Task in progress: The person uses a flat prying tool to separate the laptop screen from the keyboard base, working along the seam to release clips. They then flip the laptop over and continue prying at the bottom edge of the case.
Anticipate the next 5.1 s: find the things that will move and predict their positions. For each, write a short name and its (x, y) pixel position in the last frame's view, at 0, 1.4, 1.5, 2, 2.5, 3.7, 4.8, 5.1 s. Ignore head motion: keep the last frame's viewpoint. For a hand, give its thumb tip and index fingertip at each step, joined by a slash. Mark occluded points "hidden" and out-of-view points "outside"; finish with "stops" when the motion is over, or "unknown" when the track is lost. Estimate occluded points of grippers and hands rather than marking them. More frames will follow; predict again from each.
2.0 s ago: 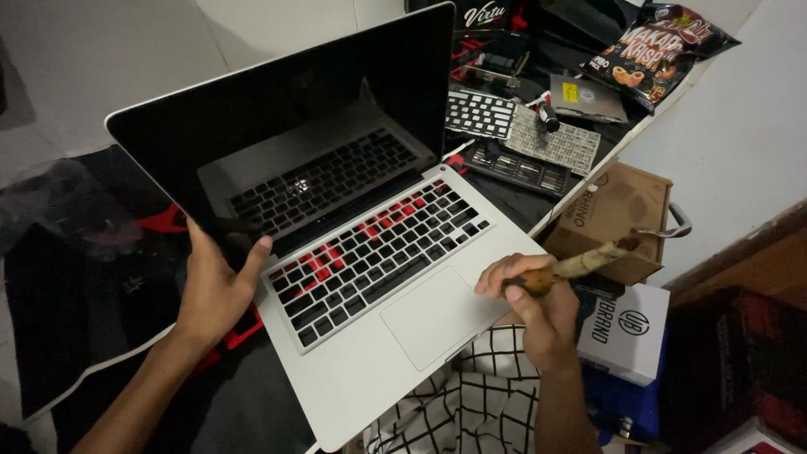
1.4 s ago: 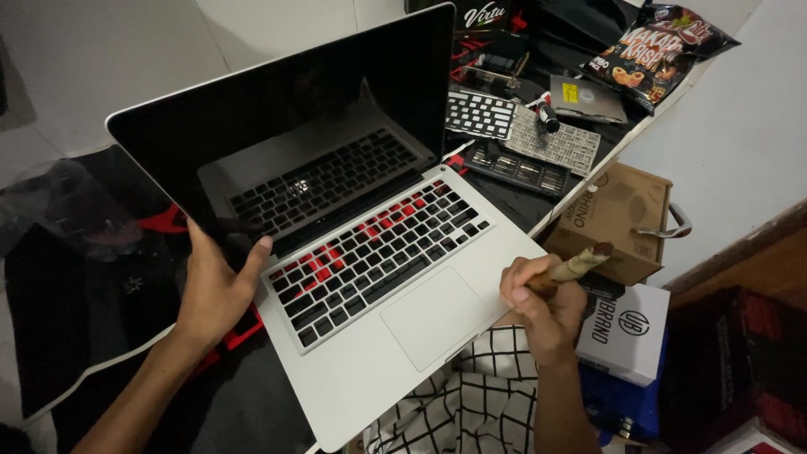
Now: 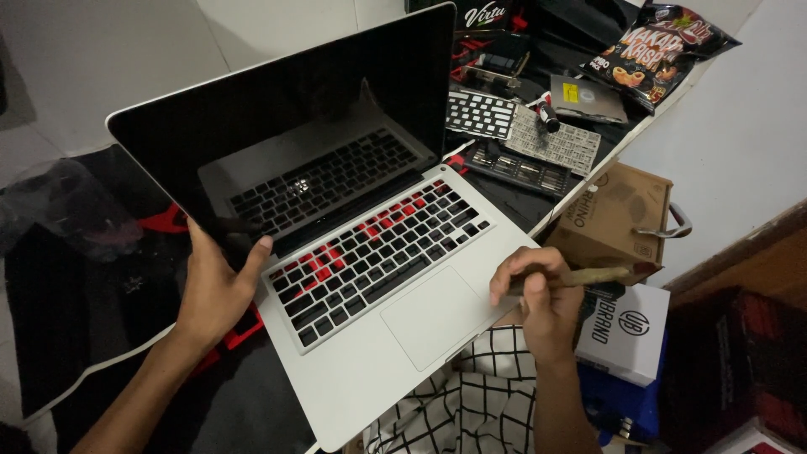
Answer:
small brush with tape-wrapped wooden handle: (583, 276) (581, 279) (574, 276) (484, 136) (458, 136) stops
right hand: (537, 272)/(510, 272) (556, 292)/(499, 284) (535, 295)/(495, 280) (451, 159)/(452, 146) (436, 161)/(441, 157) (437, 157)/(435, 149) stops

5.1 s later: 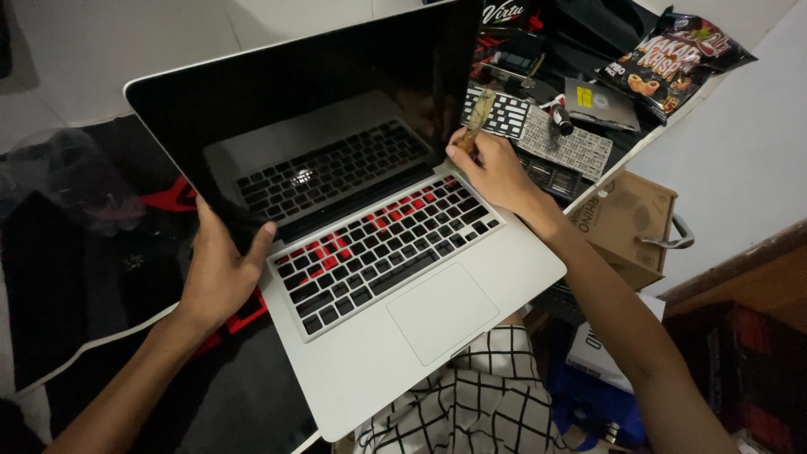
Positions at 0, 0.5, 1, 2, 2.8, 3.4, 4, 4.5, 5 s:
small brush with tape-wrapped wooden handle: (474, 127) (412, 161) (307, 216) (340, 189) (351, 186) stops
right hand: (453, 150)/(453, 145) (402, 190)/(424, 184) (306, 236)/(322, 218) (333, 220)/(374, 217) (349, 211)/(380, 205) (349, 212)/(370, 202) (347, 213)/(367, 202) (347, 212)/(369, 203) (347, 211)/(374, 204)

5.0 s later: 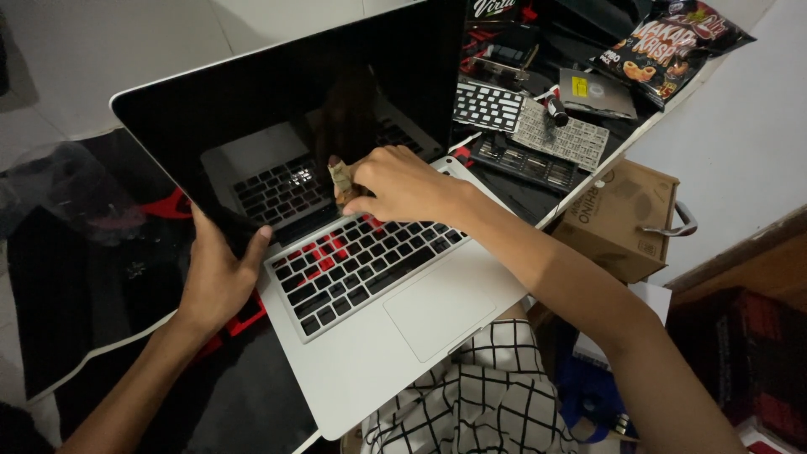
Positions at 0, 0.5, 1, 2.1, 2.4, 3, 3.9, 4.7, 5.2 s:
left hand: (265, 231)/(215, 170) (264, 235)/(213, 174) (264, 235)/(219, 177) (407, 421)/(431, 320) (406, 410)/(431, 321) (404, 412)/(431, 321) (406, 404)/(430, 321) stops
right hand: (342, 212)/(368, 204) (355, 209)/(380, 199) (351, 208)/(375, 200) (339, 205)/(351, 202) (333, 211)/(338, 211) (341, 203)/(343, 200) (339, 205)/(341, 202) (334, 214)/(339, 213) (334, 214)/(335, 210)

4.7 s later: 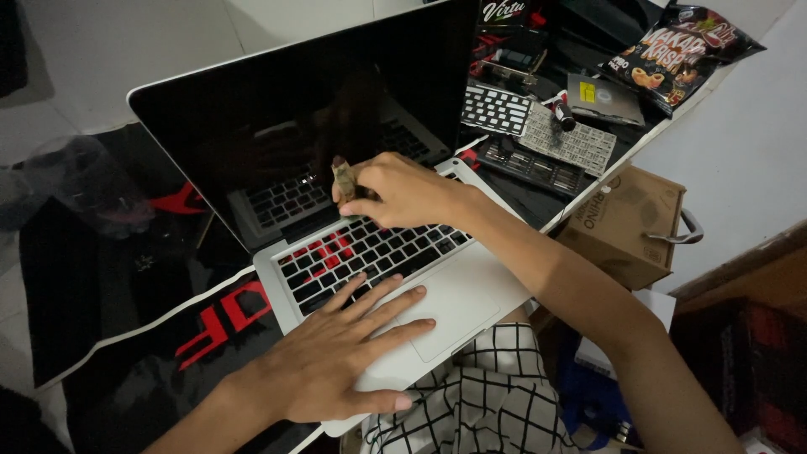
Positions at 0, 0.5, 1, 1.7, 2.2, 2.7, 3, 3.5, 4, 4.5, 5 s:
right hand: (341, 212)/(345, 211) (341, 212)/(341, 208) (334, 217)/(336, 218) (335, 215)/(333, 213) (336, 215)/(335, 215) (336, 214)/(332, 212) (336, 214)/(332, 210) (343, 207)/(350, 207) (342, 208)/(348, 207) (342, 208)/(378, 206) (344, 205)/(375, 203)

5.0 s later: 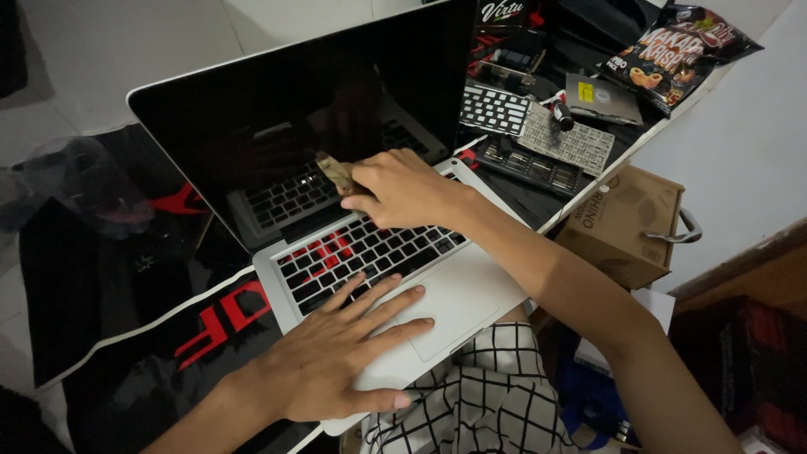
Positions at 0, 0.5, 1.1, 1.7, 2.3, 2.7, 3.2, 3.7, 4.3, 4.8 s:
right hand: (343, 205)/(373, 203) (342, 208)/(365, 207) (344, 204)/(362, 202) (344, 206)/(355, 199) (344, 206)/(361, 202) (345, 204)/(368, 202) (345, 205)/(361, 201) (345, 203)/(369, 201) (346, 204)/(362, 201) (359, 197)/(386, 197)

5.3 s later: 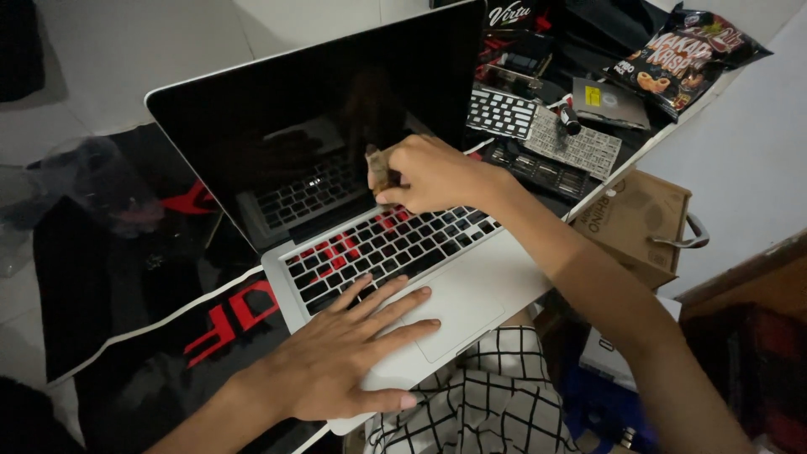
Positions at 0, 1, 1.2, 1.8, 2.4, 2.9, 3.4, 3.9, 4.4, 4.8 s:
small brush with tape-wrapped wooden handle: (380, 177) (401, 165) (400, 164) (397, 159) (383, 176) (376, 184) (372, 191) stops
right hand: (378, 203)/(387, 206) (389, 178)/(390, 185) (392, 173)/(418, 194) (393, 172)/(405, 184) (381, 187)/(383, 182) (376, 194)/(386, 193) (375, 199)/(385, 197) stops

